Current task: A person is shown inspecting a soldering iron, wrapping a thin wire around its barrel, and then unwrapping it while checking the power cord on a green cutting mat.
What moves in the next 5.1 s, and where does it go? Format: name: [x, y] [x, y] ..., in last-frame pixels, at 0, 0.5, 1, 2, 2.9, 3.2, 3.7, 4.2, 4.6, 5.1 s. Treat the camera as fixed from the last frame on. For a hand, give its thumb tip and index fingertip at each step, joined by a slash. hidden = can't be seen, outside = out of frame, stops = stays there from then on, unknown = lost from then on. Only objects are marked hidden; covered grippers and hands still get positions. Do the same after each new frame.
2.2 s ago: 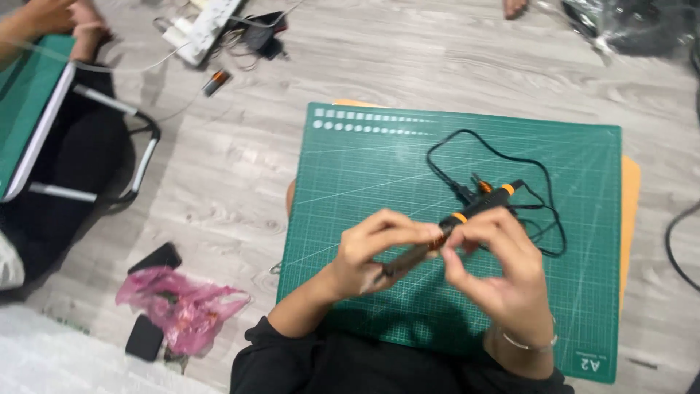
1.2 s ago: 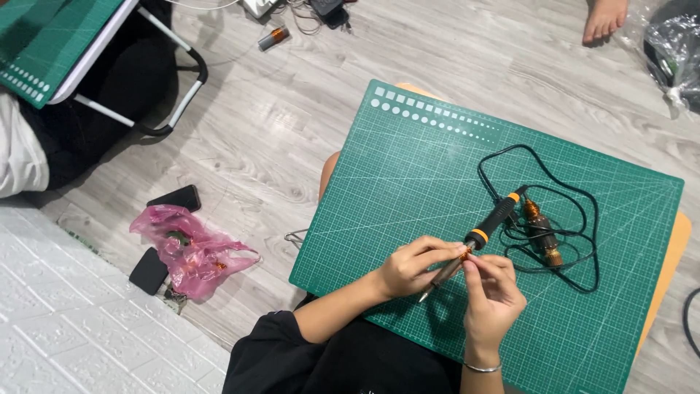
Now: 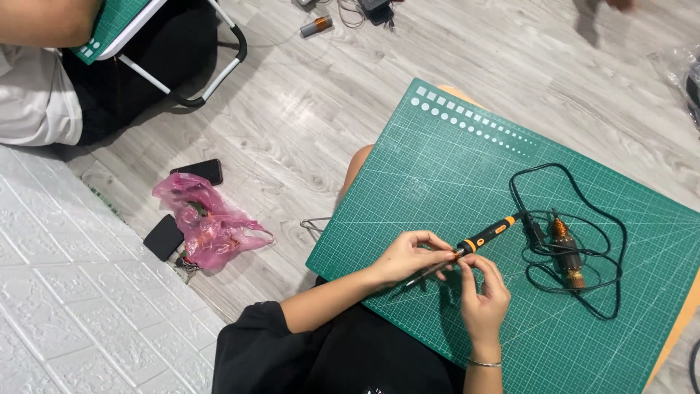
black and orange corded soldering iron with copper wire coil: [475, 242] [477, 243] [479, 244] [477, 237] [481, 240] [482, 243] [512, 250] [538, 284] [551, 297] [545, 295]
left hand: [447, 256]/[449, 252] [448, 266]/[454, 259] [449, 267]/[455, 261] [444, 257]/[450, 253] [443, 261]/[452, 253] [446, 268]/[456, 258] [457, 282]/[471, 260] [468, 309]/[483, 284] [471, 318]/[481, 290] [465, 317]/[459, 295]
right hand: [460, 267]/[464, 259] [456, 270]/[461, 263] [455, 268]/[459, 261] [450, 263]/[456, 254] [455, 270]/[462, 266] [457, 276]/[465, 271] [472, 292]/[480, 285] [477, 323]/[491, 312] [481, 333]/[496, 316] [481, 339]/[496, 314]

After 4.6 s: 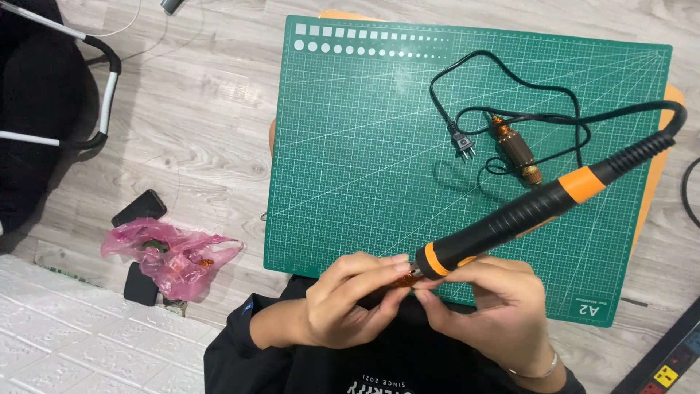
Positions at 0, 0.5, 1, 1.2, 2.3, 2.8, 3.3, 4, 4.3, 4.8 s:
black and orange corded soldering iron with copper wire coil: [479, 236] [474, 234] [475, 235] [474, 236] [486, 244] [482, 244] [490, 258] [490, 258] [491, 263] [488, 251]
left hand: [405, 289]/[398, 264] [397, 292]/[375, 281] [393, 294]/[371, 282] [396, 293]/[367, 283] [399, 300]/[370, 288] [392, 301]/[368, 282] [392, 306]/[369, 279] [394, 308]/[368, 280] [394, 309]/[368, 280] [393, 306]/[363, 284]
right hand: [418, 303]/[425, 282] [421, 307]/[427, 277] [415, 303]/[434, 259] [413, 305]/[434, 256] [419, 301]/[449, 245] [426, 310]/[461, 260] [410, 314]/[425, 254] [409, 303]/[424, 258] [409, 315]/[426, 261] [415, 304]/[437, 291]

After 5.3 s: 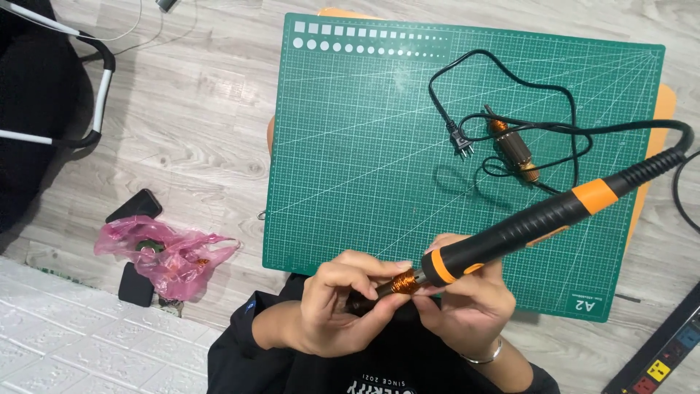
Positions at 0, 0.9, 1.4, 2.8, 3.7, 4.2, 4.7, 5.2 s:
black and orange corded soldering iron with copper wire coil: [488, 244] [494, 262] [492, 258] [492, 259] [489, 250] stops
right hand: [409, 294]/[427, 292] [415, 300]/[414, 260] [409, 298]/[414, 267] [412, 301]/[410, 265] [406, 294]/[414, 263] [412, 292]/[420, 263] [414, 296]/[424, 269] [414, 293]/[429, 269]

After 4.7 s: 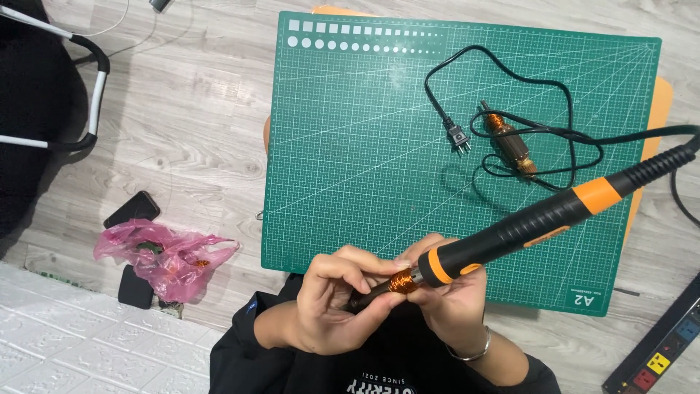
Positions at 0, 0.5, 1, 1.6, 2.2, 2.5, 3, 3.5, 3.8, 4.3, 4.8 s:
black and orange corded soldering iron with copper wire coil: [486, 245] [485, 246] [482, 243] [485, 246] [495, 258] [494, 257] [495, 262] [496, 265] [489, 253] [492, 261] [494, 262]
left hand: [391, 302]/[358, 281] [391, 305]/[355, 284] [386, 302]/[352, 282] [389, 305]/[351, 285] [393, 313]/[360, 295] [396, 311]/[360, 297] [388, 314]/[359, 294] [388, 314]/[359, 294] [386, 309]/[354, 285] [383, 311]/[352, 281] [383, 313]/[353, 280]
right hand: [412, 295]/[422, 267] [413, 291]/[427, 267] [403, 293]/[430, 287] [404, 294]/[423, 277] [413, 308]/[428, 281] [414, 307]/[424, 272] [413, 307]/[417, 244] [410, 309]/[412, 293] [415, 301]/[427, 275] [403, 307]/[420, 273] [407, 307]/[421, 274]

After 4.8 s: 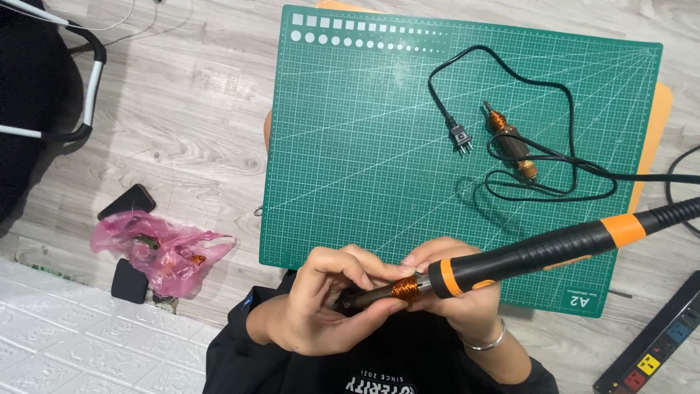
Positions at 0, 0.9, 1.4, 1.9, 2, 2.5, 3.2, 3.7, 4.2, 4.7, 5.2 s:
black and orange corded soldering iron with copper wire coil: [500, 263] [511, 283] [512, 270] [508, 260] [507, 260] [503, 254] [502, 254] [507, 259] [512, 254] [558, 193] [536, 159]
left hand: [388, 312]/[359, 278] [390, 312]/[360, 265] [396, 307]/[358, 264] [397, 304]/[359, 262] [395, 304]/[357, 263] [393, 301]/[351, 266] [395, 303]/[352, 273] [399, 308]/[351, 286] [400, 305]/[356, 270] [412, 266]/[353, 238] [395, 238]/[332, 211]
right hand: [411, 306]/[425, 274] [413, 311]/[432, 288] [415, 293]/[435, 279] [424, 296]/[441, 276] [423, 296]/[441, 271] [426, 301]/[446, 283] [411, 302]/[425, 296] [424, 303]/[443, 281] [420, 297]/[443, 268] [442, 250]/[460, 244] [419, 231]/[442, 217]

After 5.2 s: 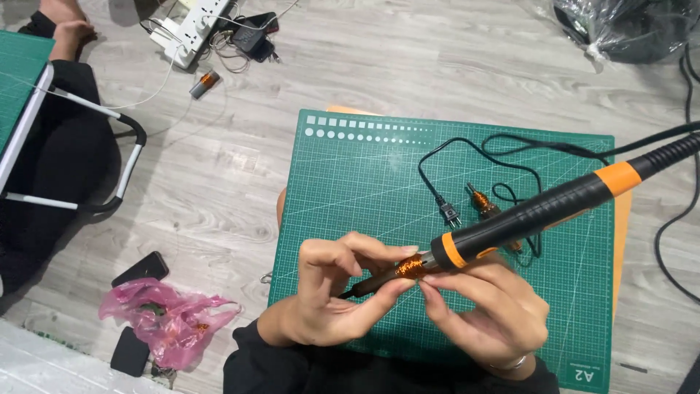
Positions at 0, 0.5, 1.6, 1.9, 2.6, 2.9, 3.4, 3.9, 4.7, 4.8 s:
black and orange corded soldering iron with copper wire coil: [502, 228] [501, 235] [493, 223] [488, 218] [496, 232] [495, 226] [498, 234] [496, 229] [509, 234] [518, 251]
left hand: [399, 291]/[349, 268] [401, 293]/[354, 268] [398, 289]/[357, 262] [402, 281]/[356, 266] [398, 291]/[355, 265] [403, 290]/[363, 271] [395, 290]/[347, 255] [398, 285]/[352, 261] [397, 279]/[359, 238] [400, 287]/[363, 240]
right hand: [419, 287]/[437, 275] [424, 292]/[441, 277] [421, 281]/[433, 268] [418, 281]/[428, 269] [420, 289]/[433, 279] [424, 287]/[433, 274] [417, 285]/[431, 269] [425, 289]/[431, 277] [459, 294]/[496, 227] [428, 307]/[451, 213]

